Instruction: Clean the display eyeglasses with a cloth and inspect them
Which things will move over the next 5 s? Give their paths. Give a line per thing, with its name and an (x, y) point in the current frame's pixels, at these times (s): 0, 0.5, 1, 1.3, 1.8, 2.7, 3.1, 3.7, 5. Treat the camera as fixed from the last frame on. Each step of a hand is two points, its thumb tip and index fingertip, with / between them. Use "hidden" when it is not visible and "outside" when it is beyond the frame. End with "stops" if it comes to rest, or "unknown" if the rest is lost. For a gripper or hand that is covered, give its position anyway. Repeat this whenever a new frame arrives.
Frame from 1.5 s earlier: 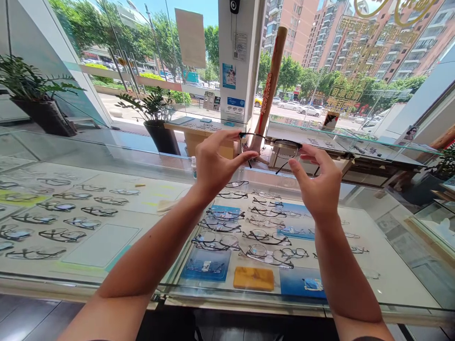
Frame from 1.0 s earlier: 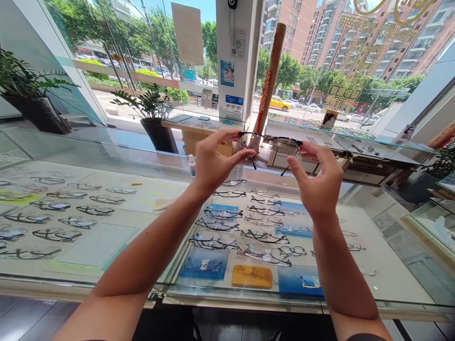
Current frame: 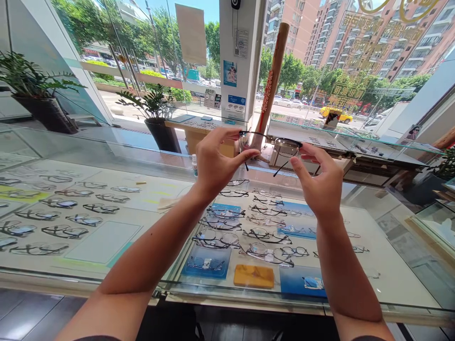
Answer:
black-framed eyeglasses: (269, 145) (269, 145) (270, 143) (271, 144) (270, 144) (267, 147) (267, 157) (273, 166) (251, 168)
left hand: (261, 153)/(244, 133) (261, 154)/(245, 133) (261, 153)/(244, 129) (261, 158)/(241, 130) (260, 155)/(245, 128) (262, 159)/(248, 126) (269, 167)/(268, 139) (271, 174)/(267, 140) (247, 170)/(245, 173)
right hand: (292, 158)/(299, 145) (291, 159)/(299, 145) (293, 158)/(302, 142) (306, 151)/(301, 144) (303, 153)/(300, 149) (295, 158)/(291, 150) (281, 165)/(278, 167) (275, 168)/(272, 167) (289, 174)/(290, 189)

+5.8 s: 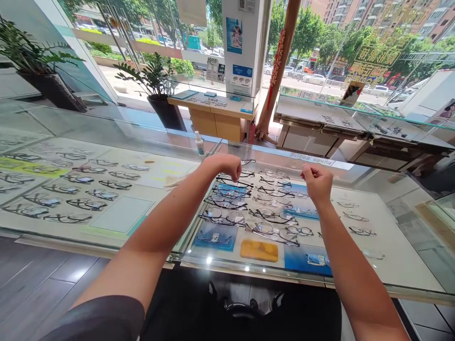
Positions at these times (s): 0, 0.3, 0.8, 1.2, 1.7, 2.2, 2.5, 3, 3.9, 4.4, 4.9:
black-framed eyeglasses: (240, 174) (240, 175) (240, 173) (244, 168) (272, 132) (281, 134) (278, 133) (267, 127) (276, 139) (273, 140) (250, 106)
left hand: (234, 183)/(234, 182) (233, 182)/(234, 182) (235, 172)/(238, 170) (241, 168)/(241, 168) (276, 129)/(268, 136) (282, 133)/(273, 139) (279, 131)/(270, 137) (267, 133)/(258, 133) (282, 140)/(270, 144) (282, 138)/(268, 143) (254, 107)/(246, 117)
right hand: (304, 166)/(301, 178) (302, 167)/(299, 178) (302, 167)/(299, 179) (302, 166)/(298, 177) (284, 142)/(285, 148) (282, 146)/(282, 152) (289, 145)/(292, 152) (333, 122)/(327, 126) (282, 142)/(289, 114) (284, 141)/(289, 126) (302, 135)/(301, 139)

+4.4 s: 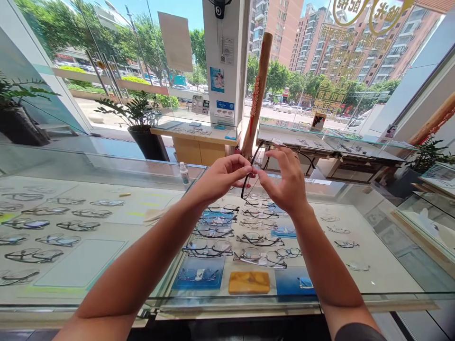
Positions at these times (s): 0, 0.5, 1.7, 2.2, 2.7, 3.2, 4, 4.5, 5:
black-framed eyeglasses: (252, 170) (232, 145) (263, 174) (277, 184) (278, 189) (267, 199) (259, 206) (268, 197) (271, 197)
small clear spray bottle: (184, 173) (184, 173) (184, 173) (185, 174) (196, 168) (226, 198) (236, 202) (245, 206) (206, 177)
left hand: (258, 169)/(249, 173) (235, 146)/(229, 153) (219, 151)/(219, 148) (195, 178)/(185, 172) (206, 166)/(202, 172) (223, 171)/(231, 199) (243, 191)/(239, 208) (253, 203)/(239, 216) (213, 171)/(213, 181)
right hand: (261, 171)/(264, 159) (275, 164)/(275, 167) (259, 180)/(256, 178) (273, 188)/(267, 188) (274, 190)/(267, 193) (264, 197)/(254, 205) (256, 206)/(246, 215) (265, 196)/(255, 200) (269, 194)/(258, 198)

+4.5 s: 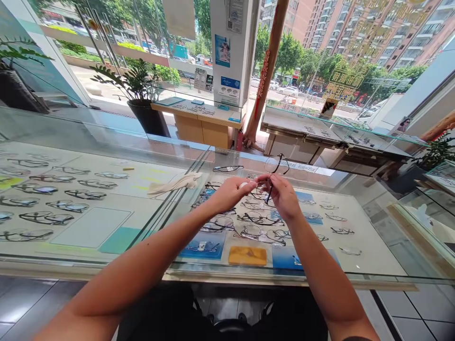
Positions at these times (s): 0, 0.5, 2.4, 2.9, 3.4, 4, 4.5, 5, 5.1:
black-framed eyeglasses: (273, 178) (275, 178) (277, 178) (279, 177) (272, 182) (264, 185) (260, 190) stops
small clear spray bottle: (249, 185) (209, 153) (173, 158) stops
beige cleaning cloth: (174, 185) (174, 185) (191, 179) (196, 161) (231, 185) (256, 179) (251, 185) (259, 180) (261, 180)
left hand: (256, 183)/(241, 194) (217, 148)/(216, 159) (195, 172)/(186, 169) (206, 142)/(206, 147) (237, 159)/(229, 166) (252, 167)/(244, 173) (253, 172)/(247, 178) (261, 180)/(256, 182) (260, 180)/(256, 185)
right hand: (270, 176)/(259, 180) (274, 174)/(262, 178) (276, 175)/(266, 179) (277, 174)/(267, 178) (270, 180)/(257, 185) (261, 185)/(251, 193) (257, 188)/(248, 199) (256, 191)/(250, 203) (256, 192)/(250, 204)

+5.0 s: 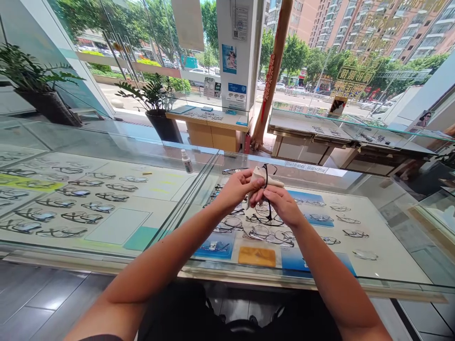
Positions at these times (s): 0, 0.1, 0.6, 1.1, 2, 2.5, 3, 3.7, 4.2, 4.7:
black-framed eyeglasses: (267, 191) (267, 191) (267, 189) (266, 189) (268, 188) (263, 191) (265, 190) (282, 178) (275, 178) (275, 179)
beige cleaning cloth: (262, 180) (263, 180) (260, 180) (258, 181) (258, 181) (250, 184) (255, 182) (254, 185) (260, 198) (261, 199)
left hand: (267, 180)/(262, 183) (266, 180)/(262, 186) (267, 186)/(261, 179) (267, 180)/(259, 180) (266, 184)/(263, 182) (261, 174)/(256, 185) (266, 186)/(259, 182) (256, 170)/(257, 179) (268, 184)/(266, 197) (272, 195)/(270, 197)
right hand: (262, 192)/(256, 203) (262, 192)/(257, 204) (263, 191)/(257, 201) (262, 191)/(257, 201) (266, 189)/(260, 199) (259, 194)/(255, 206) (263, 192)/(256, 202) (281, 180)/(273, 182) (273, 181)/(265, 183) (275, 180)/(266, 182)

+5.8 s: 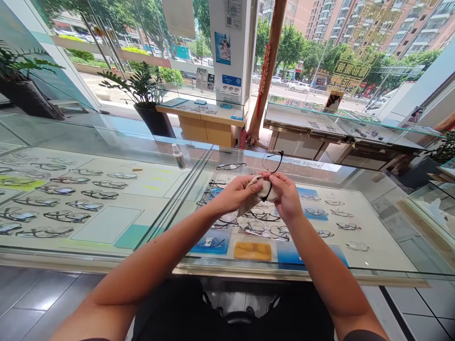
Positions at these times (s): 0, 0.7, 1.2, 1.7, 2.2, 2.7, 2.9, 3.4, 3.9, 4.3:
black-framed eyeglasses: (272, 175) (270, 177) (273, 174) (268, 177) (272, 175) (274, 175) (290, 169) (280, 174) (253, 172) (261, 171)
beige cleaning cloth: (258, 192) (258, 193) (262, 191) (260, 195) (264, 191) (259, 193) (243, 185) (173, 174) (233, 187) (232, 210)
left hand: (265, 185)/(267, 190) (266, 183)/(268, 178) (267, 190)/(271, 191) (266, 182)/(269, 182) (270, 193)/(269, 191) (264, 174)/(267, 186) (244, 158)/(245, 172) (159, 151)/(167, 158) (240, 195)/(251, 193) (232, 189)/(231, 203)
right hand: (269, 177)/(265, 179) (266, 180)/(266, 179) (272, 175)/(270, 177) (266, 179)/(264, 178) (271, 175)/(267, 175) (273, 175)/(269, 174) (292, 169)/(286, 168) (277, 174)/(272, 175) (244, 174)/(240, 179) (258, 167)/(254, 169)

